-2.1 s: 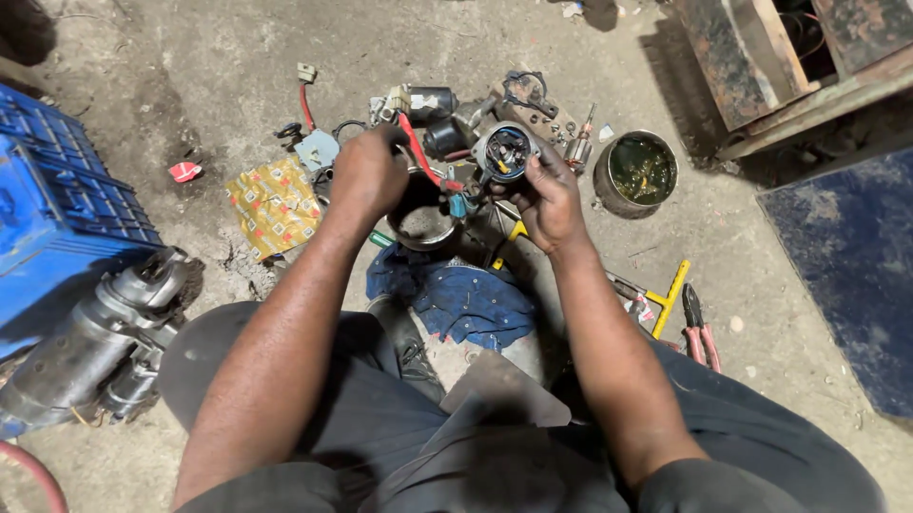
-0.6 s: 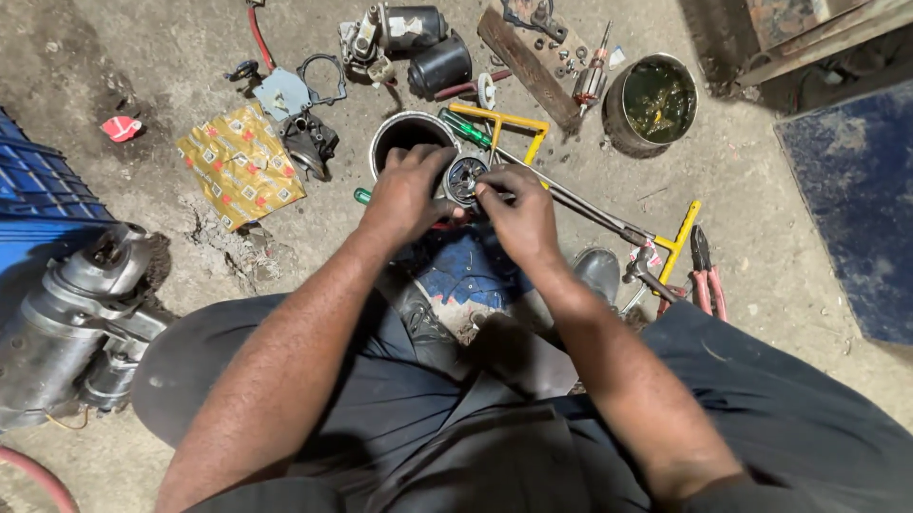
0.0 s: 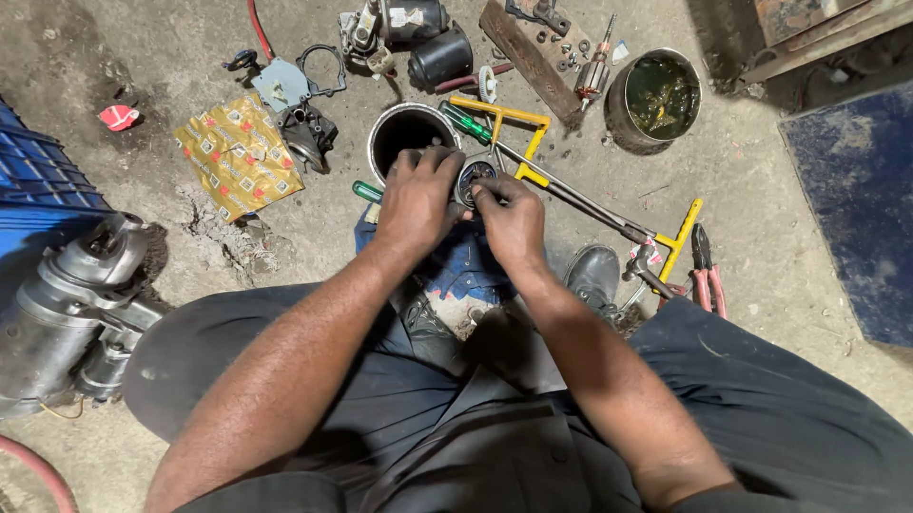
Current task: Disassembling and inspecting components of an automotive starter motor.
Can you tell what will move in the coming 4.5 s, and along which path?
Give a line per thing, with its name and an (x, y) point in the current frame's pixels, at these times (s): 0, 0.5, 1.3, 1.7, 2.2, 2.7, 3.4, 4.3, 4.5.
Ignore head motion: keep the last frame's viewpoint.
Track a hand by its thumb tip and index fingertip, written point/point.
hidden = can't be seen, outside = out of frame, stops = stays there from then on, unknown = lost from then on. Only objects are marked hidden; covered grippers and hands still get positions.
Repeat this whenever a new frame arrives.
right hand: (477, 191)/(478, 182) (480, 190)/(486, 183) (482, 189)/(482, 187) (481, 187)/(484, 183) (478, 189)/(481, 185) (487, 191)/(483, 186) (494, 236)/(510, 235) (498, 184)/(497, 170) (477, 191)/(476, 179)

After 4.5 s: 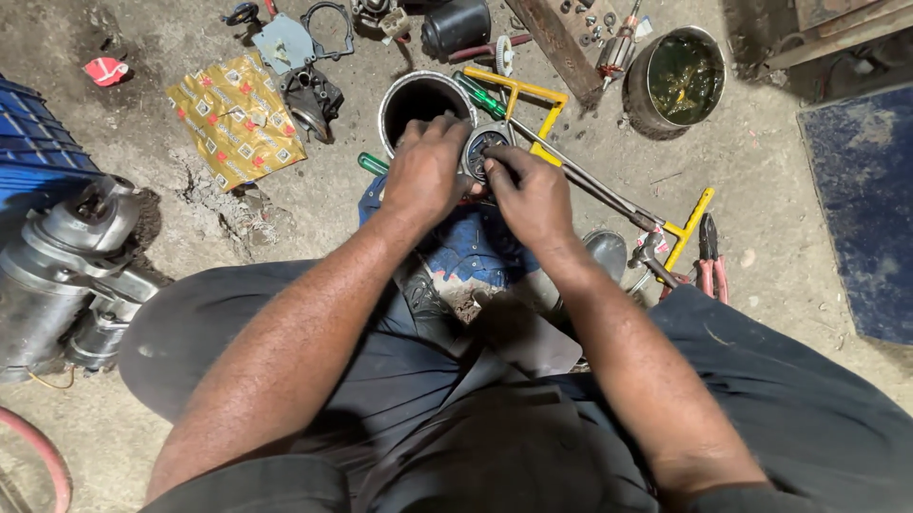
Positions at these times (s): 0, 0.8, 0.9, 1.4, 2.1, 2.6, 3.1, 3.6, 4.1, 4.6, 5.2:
left hand: (473, 192)/(467, 119) (474, 195)/(468, 125) (476, 194)/(468, 124) (474, 194)/(467, 129) (473, 191)/(466, 129) (471, 195)/(465, 131) (473, 193)/(463, 128) (472, 191)/(464, 133) (470, 188)/(462, 134) (460, 175)/(461, 136) (478, 187)/(479, 156)
right hand: (490, 163)/(489, 150) (490, 168)/(496, 157) (488, 169)/(495, 155) (488, 173)/(491, 158) (487, 172)/(486, 151) (491, 178)/(495, 162) (489, 178)/(495, 168) (484, 175)/(482, 162) (488, 170)/(492, 160) (490, 166)/(496, 158) (496, 162)/(501, 154)

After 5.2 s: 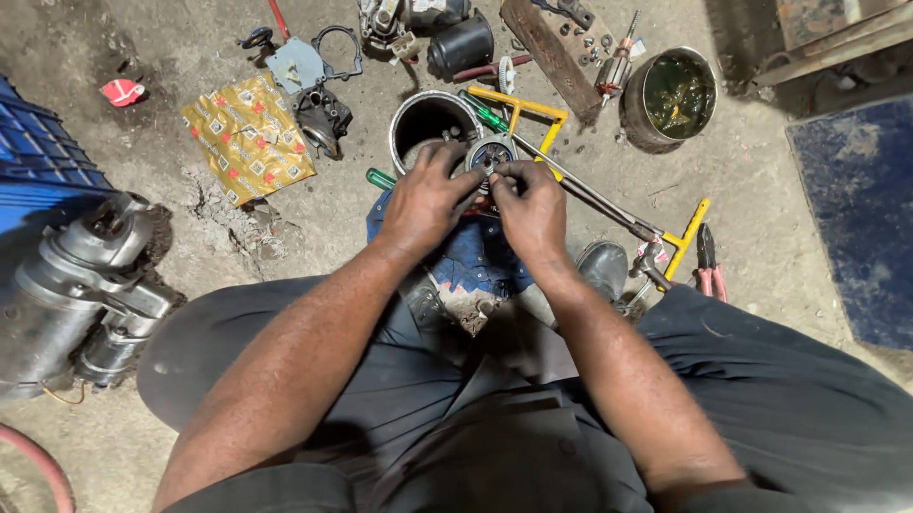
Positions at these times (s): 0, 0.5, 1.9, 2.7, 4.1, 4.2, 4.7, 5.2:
round metal motor brush housing with red wire: (491, 161) (492, 162) (490, 163) (493, 165) (480, 166) (479, 164) (471, 176) (471, 171)
left hand: (481, 203)/(482, 173) (478, 201)/(478, 173) (479, 206)/(475, 173) (470, 197)/(475, 173) (467, 179)/(455, 157) (466, 179)/(455, 155) (456, 187)/(458, 149) (455, 188)/(460, 147)
right hand: (498, 178)/(503, 171) (494, 180)/(497, 173) (492, 181)/(493, 171) (493, 180)/(499, 172) (493, 182)/(492, 172) (491, 185)/(488, 174) (483, 190)/(479, 179) (485, 189)/(481, 176)

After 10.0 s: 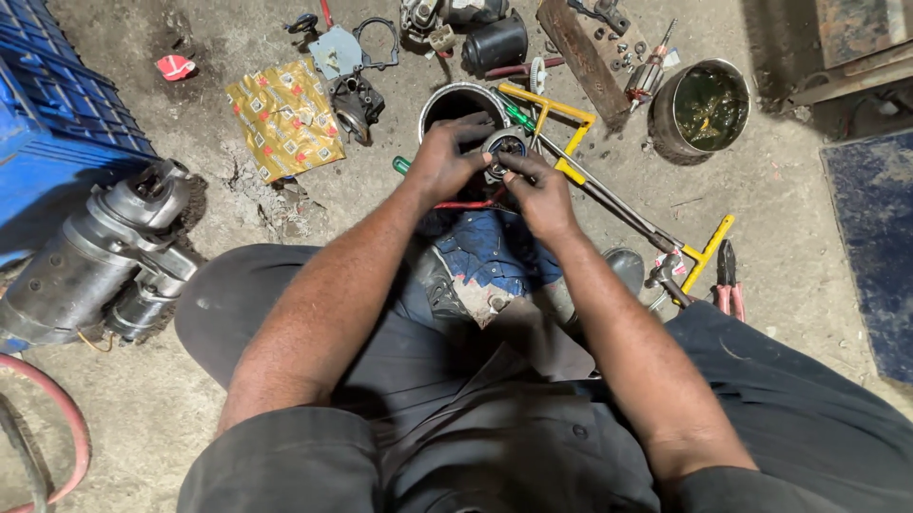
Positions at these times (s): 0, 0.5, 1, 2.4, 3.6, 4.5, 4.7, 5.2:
round metal motor brush housing with red wire: (505, 151) (503, 149) (503, 151) (506, 151) (555, 125) (567, 128) stops
blue rag with patterned underside: (489, 249) (489, 249) (489, 249) (489, 249) (489, 249) (489, 249) (489, 249) (545, 238)
left hand: (488, 162)/(492, 129) (484, 154)/(492, 128) (487, 167)/(491, 129) (486, 157)/(496, 126) (505, 228)/(498, 222) (492, 236)/(480, 237) (486, 237)/(476, 235) (510, 233)/(506, 230)
right hand: (505, 178)/(496, 158) (495, 179)/(502, 152) (494, 179)/(501, 153) (487, 181)/(505, 156) (536, 148)/(552, 132) (546, 149)/(557, 135) (545, 151)/(561, 135) (550, 151)/(567, 135)

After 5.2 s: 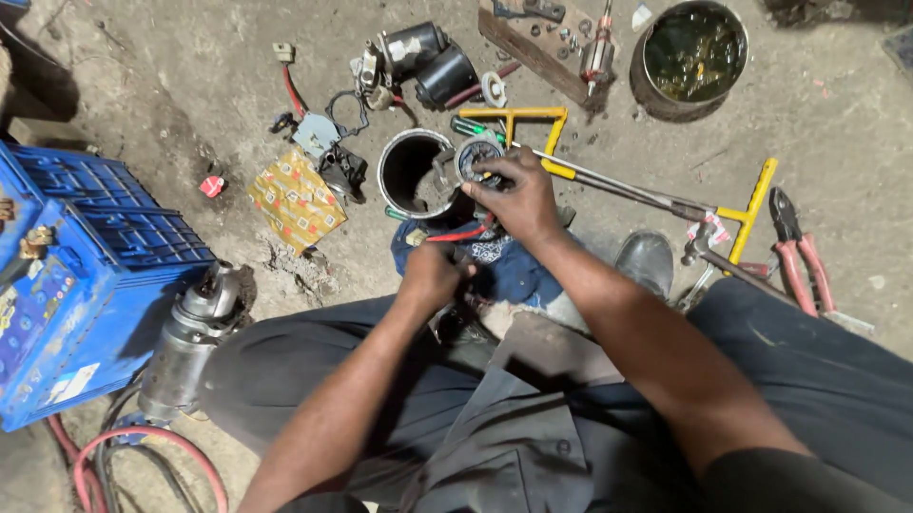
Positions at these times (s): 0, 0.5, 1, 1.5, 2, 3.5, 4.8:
left hand: (471, 270)/(467, 267) (491, 287)/(491, 277) (494, 331)/(506, 325) (480, 279)/(476, 272) (437, 178)/(432, 170) (450, 181)/(430, 155) (449, 175)/(436, 145)

